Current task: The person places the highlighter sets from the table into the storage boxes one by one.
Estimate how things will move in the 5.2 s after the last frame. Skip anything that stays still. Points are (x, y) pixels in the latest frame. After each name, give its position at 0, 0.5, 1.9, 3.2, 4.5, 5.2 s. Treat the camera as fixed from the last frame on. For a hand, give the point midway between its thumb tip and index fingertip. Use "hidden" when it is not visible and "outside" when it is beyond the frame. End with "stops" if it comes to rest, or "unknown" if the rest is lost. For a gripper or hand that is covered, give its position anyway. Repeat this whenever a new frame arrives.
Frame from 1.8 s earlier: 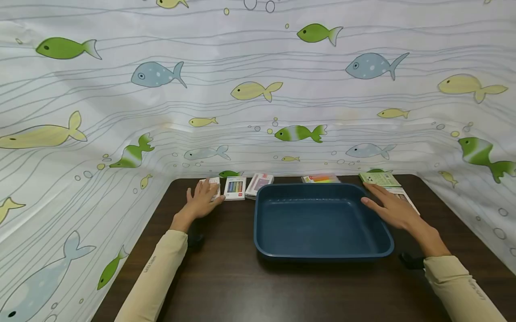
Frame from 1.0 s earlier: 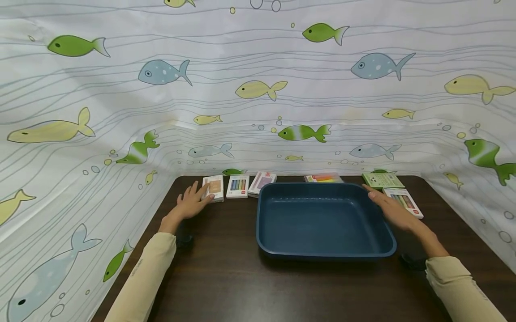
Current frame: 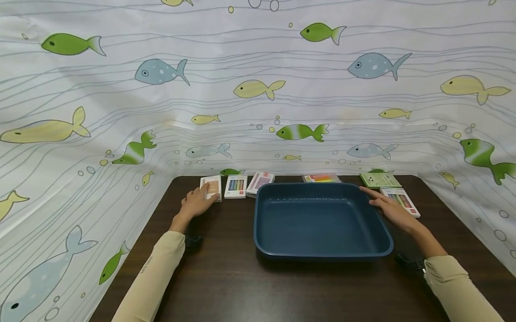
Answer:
white highlighter box with orange-brown label: (211, 188) (212, 187) (215, 188) (213, 191) (216, 186) (229, 184)

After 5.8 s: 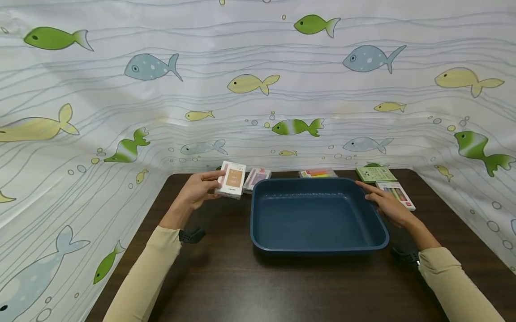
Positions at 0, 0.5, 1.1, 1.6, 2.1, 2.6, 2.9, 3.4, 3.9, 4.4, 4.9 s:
white highlighter box with orange-brown label: (231, 180) (238, 182) (248, 188) (256, 192) (263, 196) (286, 213) stops
left hand: (217, 179) (225, 180) (234, 185) (241, 189) (250, 193) (252, 192) (248, 189) (239, 183) (226, 179) (222, 174) (225, 184)

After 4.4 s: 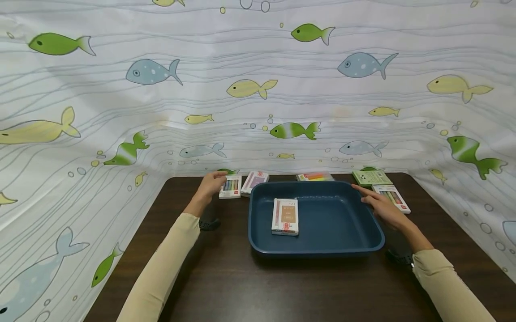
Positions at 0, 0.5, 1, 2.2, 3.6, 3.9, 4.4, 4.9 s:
white box of multicolored highlighters: (231, 186) (231, 186) (230, 183) (226, 186) (224, 184) (225, 181) (229, 179) (236, 175)
left hand: (221, 176) (224, 186) (230, 188) (216, 184) (213, 185) (214, 181) (218, 177) (224, 174)

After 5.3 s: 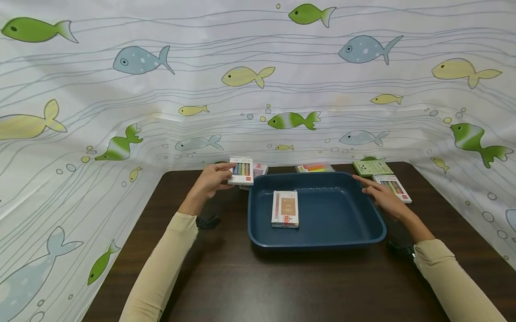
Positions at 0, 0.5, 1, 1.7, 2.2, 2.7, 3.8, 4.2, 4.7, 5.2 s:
white box of multicolored highlighters: (241, 171) (247, 173) (253, 176) (260, 178) (266, 182) (273, 189) (281, 198) stops
left hand: (229, 170) (235, 174) (240, 176) (249, 177) (256, 182) (263, 190) (267, 181) (248, 174) (242, 175) (239, 174)

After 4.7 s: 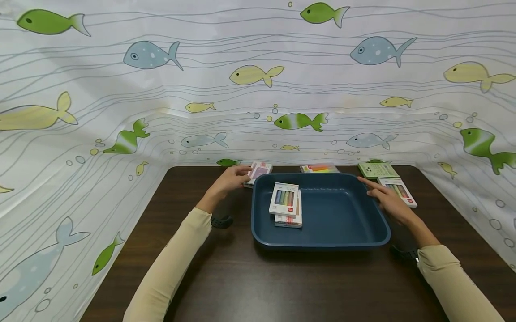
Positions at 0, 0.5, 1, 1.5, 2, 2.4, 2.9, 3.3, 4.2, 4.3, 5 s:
left hand: (246, 173) (244, 173) (250, 174) (254, 176) (250, 176) (247, 176) (241, 173) (239, 173) (237, 170) stops

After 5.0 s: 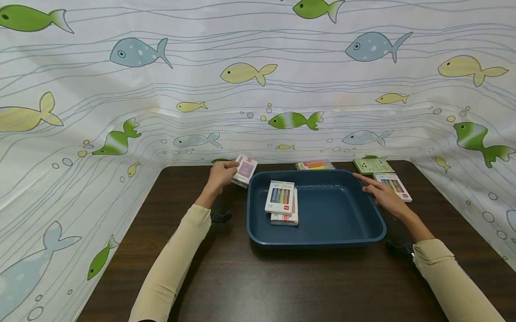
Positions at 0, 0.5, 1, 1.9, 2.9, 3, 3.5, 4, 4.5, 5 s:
white highlighter box with purple label: (244, 171) (246, 168) (244, 166) (247, 161) (253, 159) (254, 161) (266, 166) (277, 171) (289, 182) (299, 197)
left hand: (232, 166) (234, 164) (231, 161) (234, 159) (239, 157) (241, 158) (251, 162) (263, 168) (275, 178) (283, 192)

